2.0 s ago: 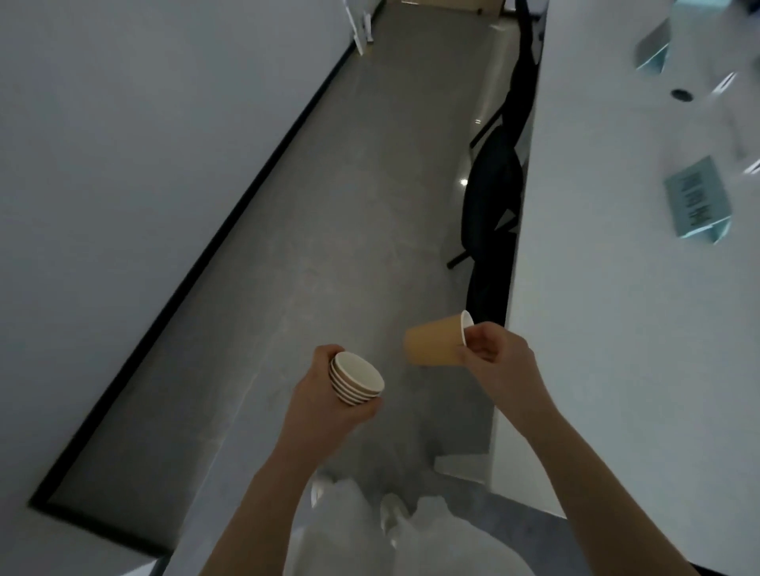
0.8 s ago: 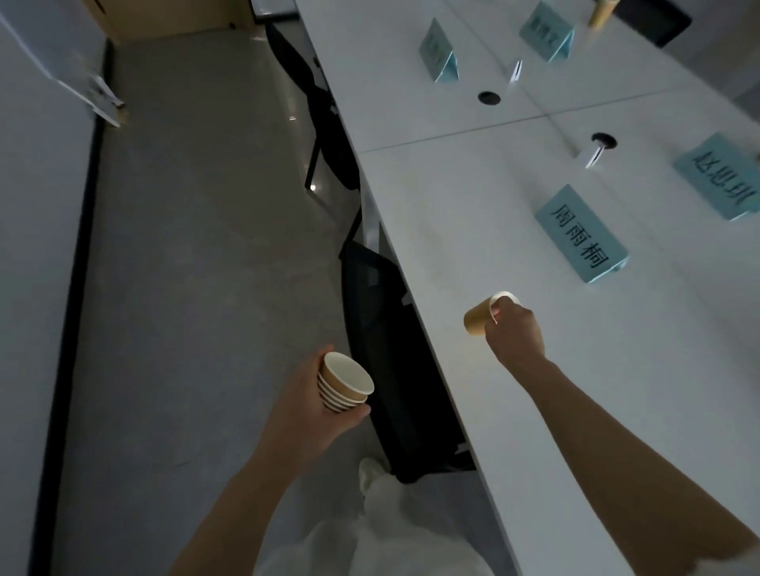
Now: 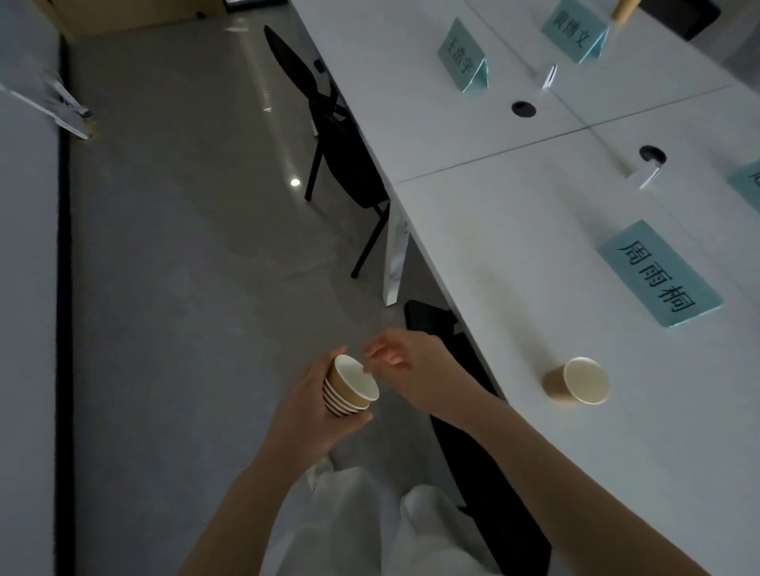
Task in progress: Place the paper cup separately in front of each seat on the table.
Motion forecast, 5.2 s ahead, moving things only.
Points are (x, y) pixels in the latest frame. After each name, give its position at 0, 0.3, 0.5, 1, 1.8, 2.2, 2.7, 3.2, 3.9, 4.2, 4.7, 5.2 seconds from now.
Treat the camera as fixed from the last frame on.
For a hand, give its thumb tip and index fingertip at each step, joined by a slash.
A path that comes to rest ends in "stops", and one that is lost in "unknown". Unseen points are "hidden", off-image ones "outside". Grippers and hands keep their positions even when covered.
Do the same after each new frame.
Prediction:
stack of brown paper cups: (346, 392) (267, 337) (258, 303) (265, 169) (228, 59) (221, 24) outside outside outside outside outside (379, 11)
brown paper cup: (353, 380) (277, 323) (271, 286) (345, 161) (399, 85) stops
left hand: (371, 418)/(347, 354) (285, 340)/(264, 291) (269, 304)/(244, 267) (276, 156)/(251, 126) (231, 40)/(214, 14) (218, 4)/outside outside outside outside outside outside outside
right hand: (372, 361)/(364, 355) (262, 327)/(266, 329) (255, 275)/(260, 278) (348, 128)/(351, 134) (372, 61)/(383, 65) outside outside outside outside outside outside outside

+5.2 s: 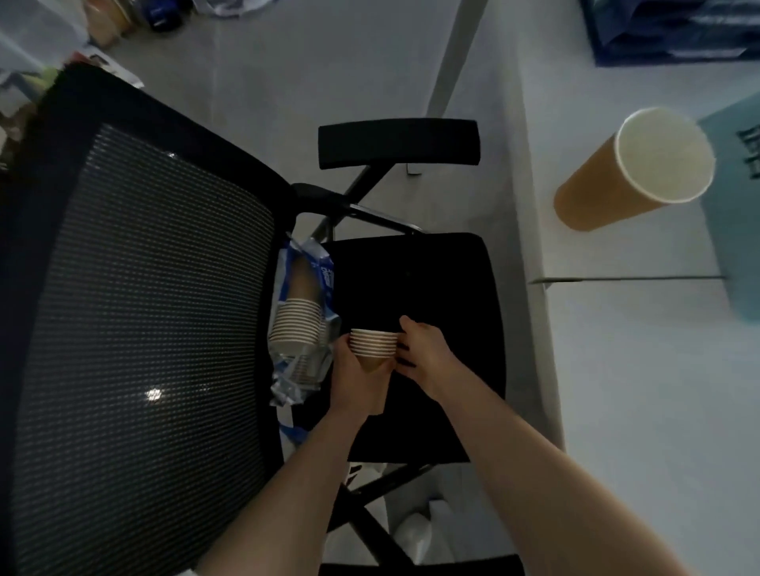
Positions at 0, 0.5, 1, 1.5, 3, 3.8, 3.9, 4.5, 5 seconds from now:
stack of brown paper cups: (373, 356) (365, 358) (351, 361) (351, 361) (351, 361) (351, 361) (351, 361) hidden hidden
brown paper cup: (635, 170) (635, 170) (635, 170) (617, 173) outside outside stops
left hand: (397, 354)/(365, 334) (368, 387)/(368, 355) (492, 425)/(490, 358) (621, 458)/(625, 360) (698, 502)/(640, 417) outside outside outside outside
right hand: (401, 319)/(393, 322) (413, 348)/(410, 358) (697, 314)/(697, 283) (602, 197)/(667, 129) outside outside outside unknown

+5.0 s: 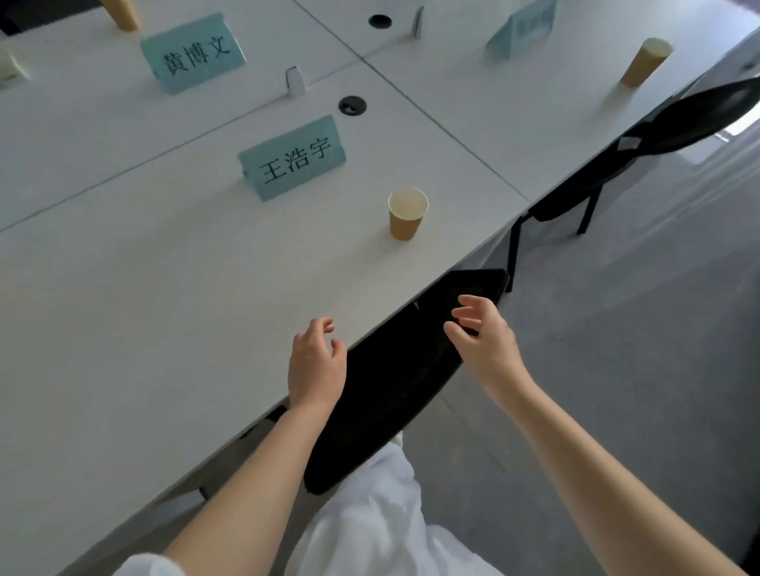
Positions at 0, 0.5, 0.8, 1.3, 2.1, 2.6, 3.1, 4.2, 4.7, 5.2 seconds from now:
brown paper cup: (646, 62) (646, 62) (646, 62) (646, 62) (646, 62) (646, 62) (646, 62) (646, 62) (646, 62) (651, 35)
brown paper cup: (407, 213) (407, 213) (407, 213) (409, 205) (355, 118) (353, 121) (353, 121) hidden hidden hidden
left hand: (331, 338)/(328, 322) (359, 269)/(342, 254) (394, 266)/(350, 251) (390, 259)/(348, 254) (361, 217)/(326, 216) (368, 211)/(328, 206) (420, 215)/(405, 206) (622, 95)/(609, 91) (614, 87)/(589, 75) (609, 89)/(585, 80)
right hand: (448, 319)/(459, 295) (421, 231)/(437, 198) (422, 229)/(417, 192) (415, 226)/(406, 195) (349, 134)/(357, 116) (397, 167)/(395, 145) (523, 176)/(520, 167) (695, 61)/(694, 47) (661, 67)/(646, 34) (662, 39)/(655, 17)

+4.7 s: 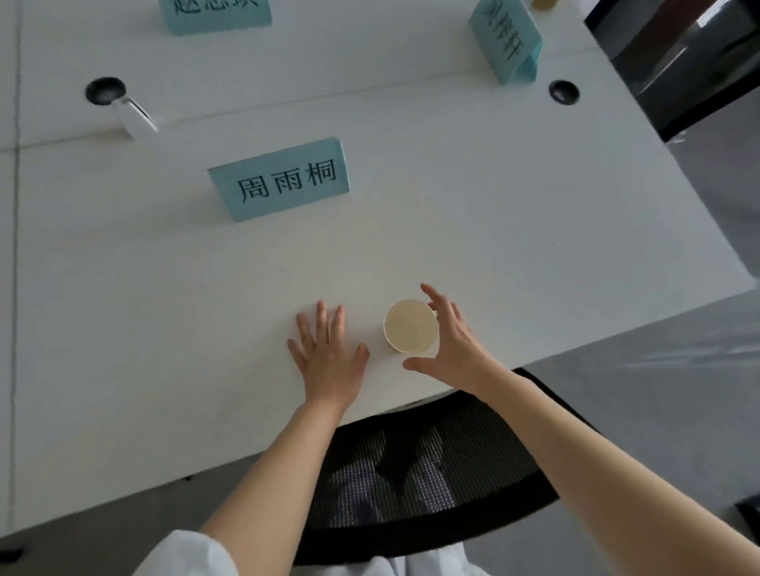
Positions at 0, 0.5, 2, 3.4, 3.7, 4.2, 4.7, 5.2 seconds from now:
brown paper cup: (411, 328) (427, 293) (371, 155) stops
left hand: (360, 341)/(335, 304) (359, 337)/(333, 305) (341, 267)/(314, 242) (730, 198)/(706, 198) (730, 127)/(709, 126) outside/(750, 60) (710, 28)/(689, 35) (622, 7)/(601, 7)
right hand: (404, 365)/(423, 287) (418, 320)/(433, 272) (465, 234)/(470, 207) outside outside outside outside outside

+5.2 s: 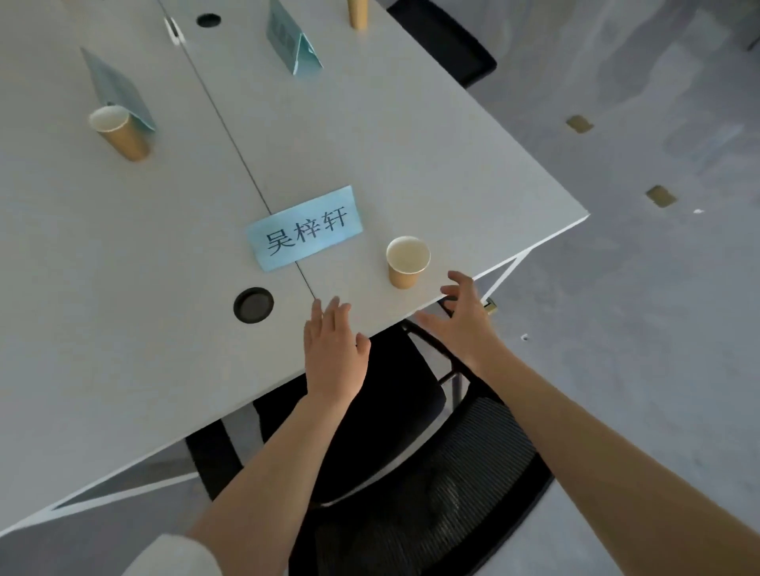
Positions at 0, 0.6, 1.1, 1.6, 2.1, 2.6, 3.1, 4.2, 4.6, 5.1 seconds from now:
brown paper cup: (407, 261) (406, 258) (382, 189) (375, 192) (371, 194) (371, 194) (371, 194) (371, 194) hidden hidden
left hand: (354, 334)/(344, 306) (371, 310)/(346, 283) (370, 287)/(342, 264) (369, 288)/(341, 263) (435, 295)/(414, 275) (636, 267)/(622, 256) (623, 182)/(612, 174) outside (439, 1)/(425, 4) (391, 23)/(369, 29)
right hand: (414, 312)/(447, 273) (400, 280)/(413, 244) (372, 207)/(390, 184) (378, 219)/(392, 194) (491, 270)/(494, 260) (694, 251)/(682, 239) (689, 147)/(675, 142) outside outside outside

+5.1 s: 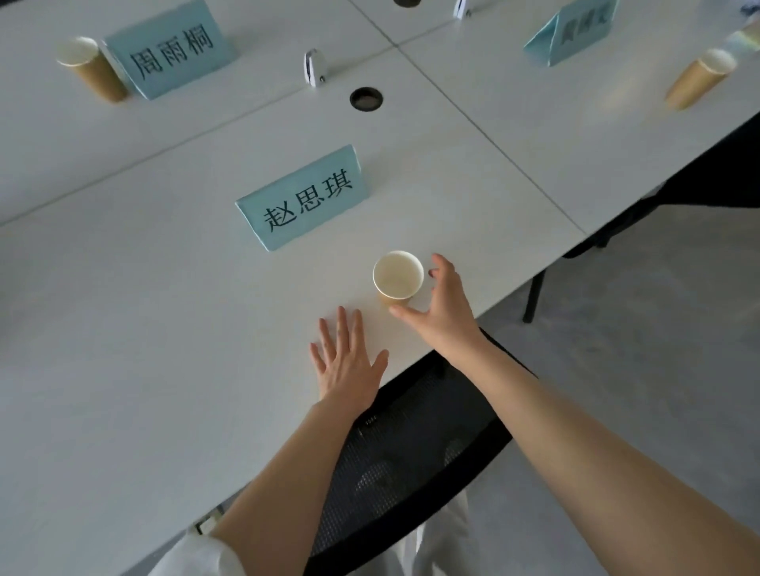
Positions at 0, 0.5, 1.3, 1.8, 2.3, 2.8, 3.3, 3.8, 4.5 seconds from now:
brown paper cup: (398, 279) (425, 265) (378, 151) (370, 164) (370, 164) (370, 164) (370, 164) hidden hidden
brown paper cup: (699, 78) (699, 78) (699, 78) (699, 78) (699, 78) (699, 78) (699, 78) (699, 78) (689, 41)
left hand: (383, 347)/(351, 308) (392, 331)/(355, 303) (385, 264)/(360, 242) (379, 264)/(356, 243) (545, 258)/(524, 238) (739, 188)/(725, 167) (697, 101)/(679, 89) (664, 114)/(634, 93) (650, 99)/(625, 84)
right hand: (389, 305)/(433, 253) (423, 284)/(438, 238) (370, 160)/(387, 125) (423, 182)/(436, 147) (683, 213)/(677, 186) outside outside (719, 69)/(721, 26) (706, 37)/(693, 9)

